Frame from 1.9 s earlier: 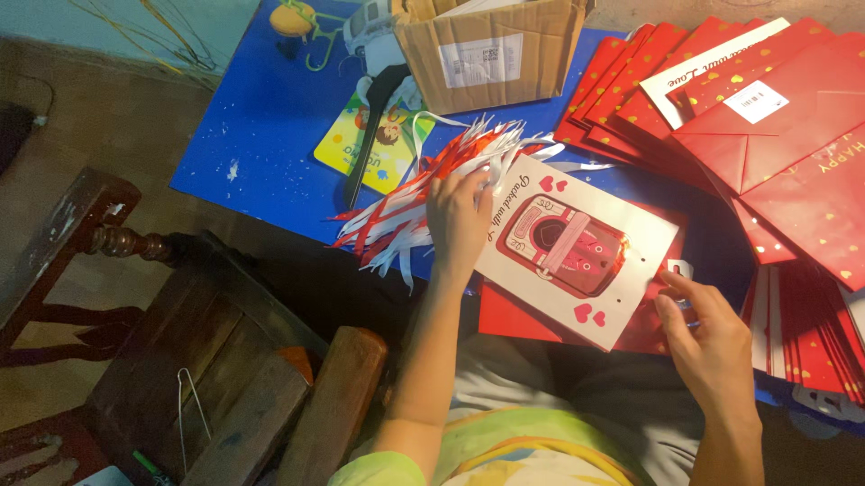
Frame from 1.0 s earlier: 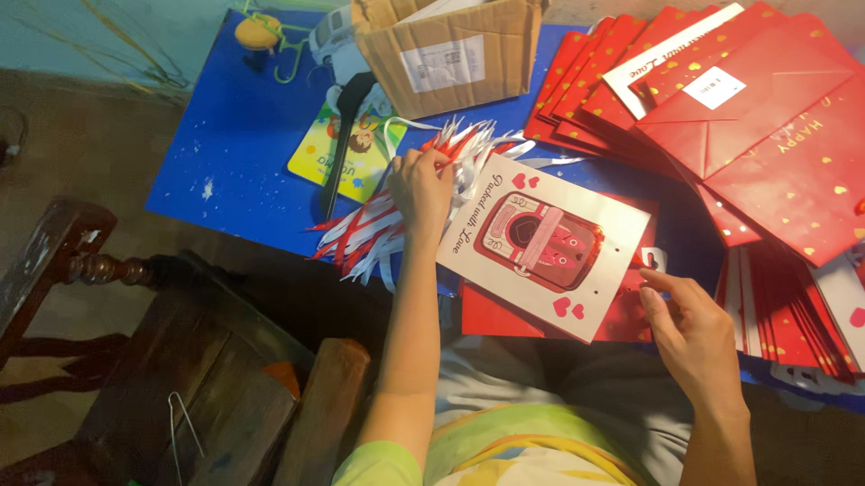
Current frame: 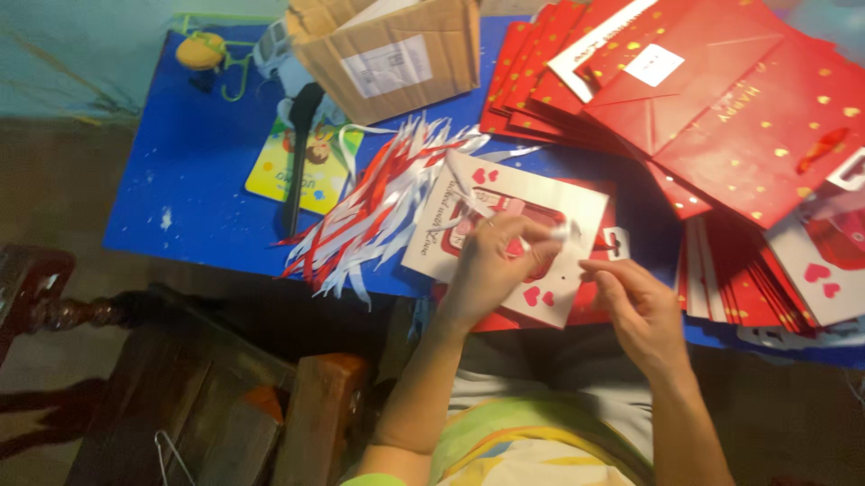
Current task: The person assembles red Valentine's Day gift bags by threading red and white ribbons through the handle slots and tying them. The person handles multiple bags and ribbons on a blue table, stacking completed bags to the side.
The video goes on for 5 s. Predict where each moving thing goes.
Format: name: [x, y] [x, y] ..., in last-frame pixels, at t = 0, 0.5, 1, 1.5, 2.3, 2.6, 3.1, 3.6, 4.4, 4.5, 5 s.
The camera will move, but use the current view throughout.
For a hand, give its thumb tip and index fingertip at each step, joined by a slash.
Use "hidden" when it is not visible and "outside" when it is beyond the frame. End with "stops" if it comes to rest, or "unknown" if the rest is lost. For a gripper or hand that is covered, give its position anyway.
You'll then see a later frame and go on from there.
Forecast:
white satin ribbon: [520, 229] [532, 255] [652, 303] [646, 311] [554, 283] [555, 288] [553, 282] [537, 273] [543, 258] [555, 254] [543, 257]
left hand: [557, 250]/[551, 237] [584, 305]/[590, 293] [574, 324]/[574, 315] [576, 302]/[552, 246] [540, 284]/[547, 265] [553, 295]/[557, 274] [546, 285]/[547, 278] [513, 256]/[514, 253] [542, 270]/[546, 268] [546, 279]/[545, 270] [543, 277]/[539, 277]
right hand: [600, 275]/[584, 264] [615, 280]/[603, 275] [743, 271]/[723, 263] [667, 271]/[664, 262] [559, 292]/[564, 283] [561, 293]/[566, 286] [561, 292]/[563, 283] [559, 285]/[568, 282] stops

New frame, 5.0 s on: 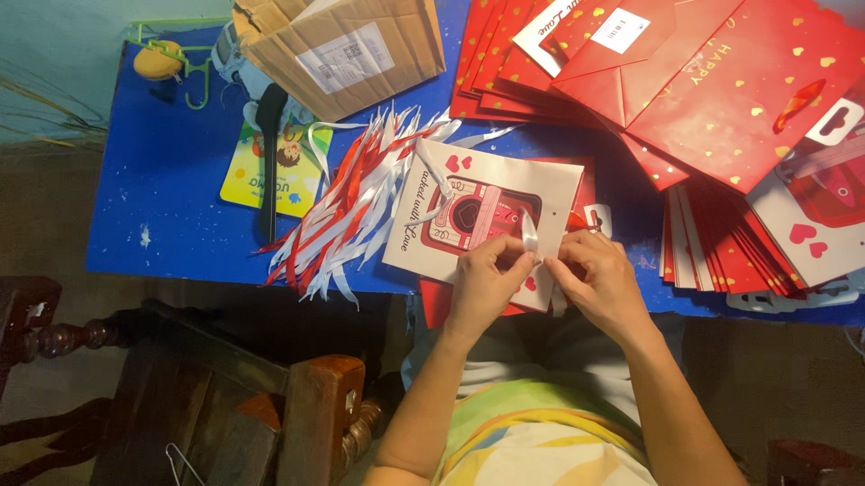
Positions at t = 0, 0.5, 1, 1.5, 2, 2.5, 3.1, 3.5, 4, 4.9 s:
white satin ribbon: [530, 238] [515, 237] [516, 239] [501, 244] [491, 236] [497, 239] [512, 259] [520, 283] [502, 298] [512, 288]
left hand: [531, 258]/[527, 258] [519, 246]/[520, 244] [518, 241]/[522, 237] [495, 234]/[500, 229] [496, 238]/[508, 221] [520, 253]/[518, 228] [499, 276]/[525, 274] [489, 318]/[519, 314] [451, 361]/[460, 347] [531, 229]/[540, 216]
right hand: [549, 263]/[557, 263] [554, 280]/[545, 261] [547, 260]/[554, 253] [545, 268]/[551, 257] [553, 266]/[551, 249] [553, 266]/[550, 253] [544, 258]/[551, 250] [548, 256]/[554, 248] [552, 258]/[560, 255] [562, 264]/[558, 236]

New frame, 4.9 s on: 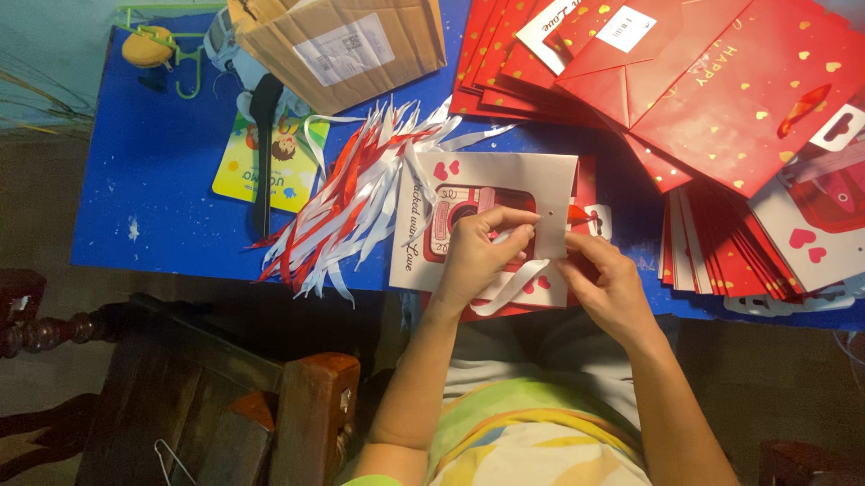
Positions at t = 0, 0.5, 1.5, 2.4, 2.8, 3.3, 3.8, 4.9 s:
white satin ribbon: [510, 288] [512, 283] [519, 269] [526, 249] [541, 221] [588, 212] [601, 208] [632, 228]
left hand: [530, 229]/[539, 216] [532, 226]/[541, 215] [545, 211]/[540, 197] [536, 204]/[541, 199] [536, 202]/[541, 197] [528, 193]/[536, 190] [531, 194]/[533, 187] [570, 245]/[546, 189]
right hand: [559, 264]/[557, 236] [559, 268]/[560, 241] [574, 253]/[556, 216] [568, 221]/[566, 211] [612, 199]/[606, 199] [657, 199]/[646, 198] [713, 205]/[705, 201] [795, 235]/[773, 231]

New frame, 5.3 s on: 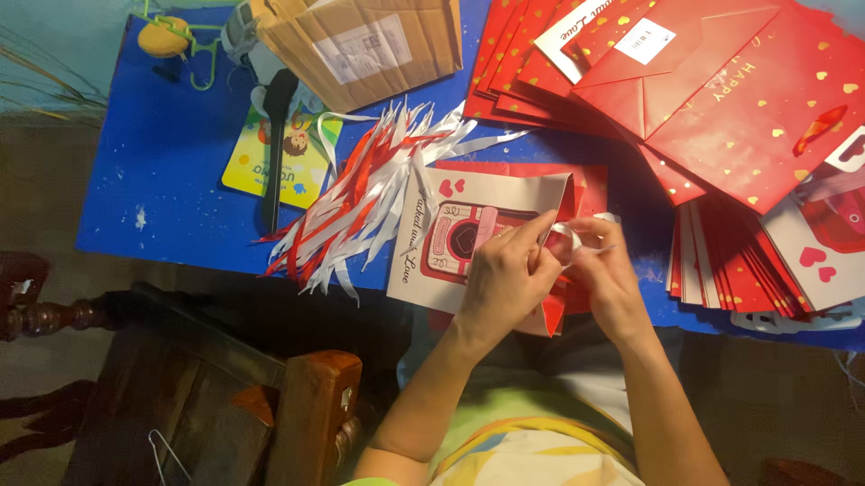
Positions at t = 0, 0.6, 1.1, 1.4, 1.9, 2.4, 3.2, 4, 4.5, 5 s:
white "Packed with Love" gift bag: [478, 244] [489, 238] [494, 244] [500, 246] [653, 169] [671, 148] [706, 108] stops
white satin ribbon: [564, 236] [558, 232] [561, 237] [568, 234] hidden hidden hidden hidden hidden [804, 170]
white satin ribbon: hidden hidden hidden hidden hidden [432, 179] [488, 207] [553, 241] [614, 240] [780, 325]
red gift bag with gold hearts: [589, 200] [589, 200] [589, 200] [589, 200] [589, 200] [589, 200] [589, 200] [589, 200] [589, 200] [513, 252]
left hand: [546, 251]/[550, 210] [530, 253]/[543, 206] [530, 260]/[544, 211] [545, 260]/[551, 207] [514, 231]/[519, 209] [436, 218]/[421, 204] [508, 244]/[492, 220] [437, 232]/[433, 218] [434, 228]/[431, 214] [593, 259]/[572, 213]
right hand: [581, 250]/[574, 230] [581, 273]/[574, 242] [579, 275]/[566, 265] [605, 277]/[601, 219] [725, 245]/[756, 207] unknown

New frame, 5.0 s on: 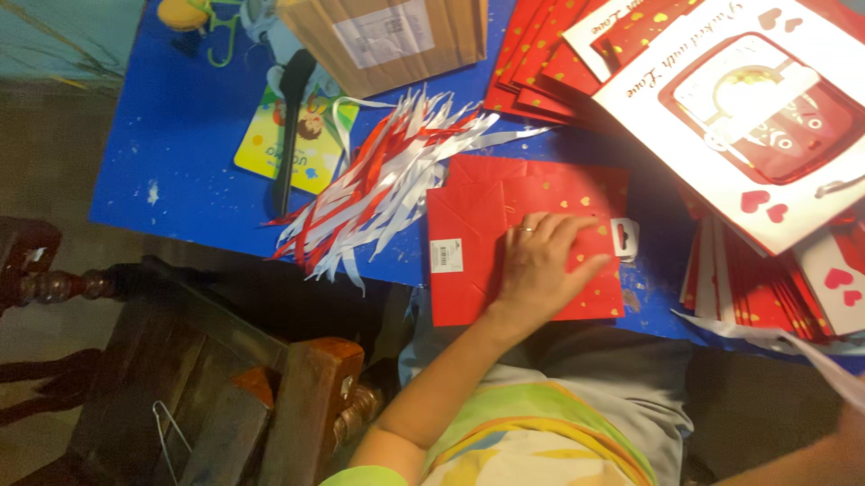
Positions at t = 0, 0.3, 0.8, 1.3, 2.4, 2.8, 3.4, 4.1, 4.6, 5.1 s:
white satin ribbon: [797, 347] [660, 286] [630, 239] [621, 255] [670, 262] [670, 261] [668, 261] [546, 248] [534, 241] [545, 246]
red gift bag with gold hearts: [524, 254] [515, 251] [511, 251] [494, 237] [505, 236] stops
left hand: [606, 265]/[587, 216] [608, 277]/[590, 200] [604, 293]/[583, 210] [564, 292]/[561, 235] [558, 265]/[563, 258] [567, 265]/[564, 260] [559, 264]/[557, 247] [533, 238]/[534, 242] [560, 261]/[560, 238] [552, 252]/[557, 254]
right hand: [859, 370]/[859, 362] [685, 295]/[683, 290] [635, 259]/[640, 253] [628, 254]/[630, 248] [576, 270]/[582, 263] [583, 270]/[588, 258] [587, 268]/[591, 256] [599, 273]/[598, 264] stops

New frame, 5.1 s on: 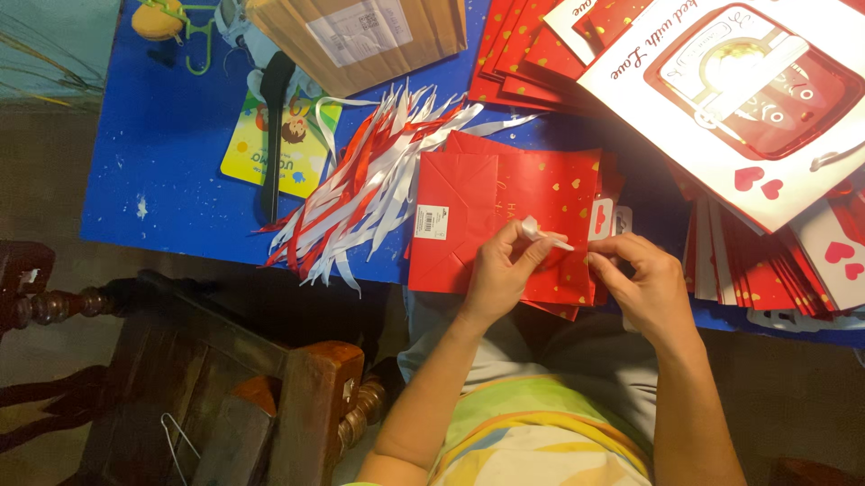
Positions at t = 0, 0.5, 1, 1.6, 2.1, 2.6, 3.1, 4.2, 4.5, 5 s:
white satin ribbon: [541, 235] [529, 252] [520, 269] [514, 279] [509, 275] [502, 274] [542, 277] [588, 287] [589, 268] [580, 278]
red gift bag with gold hearts: [503, 227] [505, 226] [504, 227] [504, 228] [501, 227] [498, 225] [509, 233] [524, 266] [526, 263] [520, 260]
left hand: [548, 240]/[553, 242] [507, 222]/[512, 231] [493, 222]/[501, 226] [477, 228]/[492, 234] [501, 243]/[513, 222] [484, 226]/[484, 200] [544, 234]/[551, 220] [602, 271]/[623, 237] [600, 271]/[614, 247] [608, 261]/[606, 244]
right hand: [592, 260]/[590, 249] [596, 261]/[595, 250] [594, 261]/[594, 251] [595, 260]/[593, 246] [606, 253]/[592, 250] [572, 259]/[602, 271] [593, 271]/[594, 263] [622, 285]/[637, 274] [619, 282]/[632, 273] [619, 279]/[628, 263]

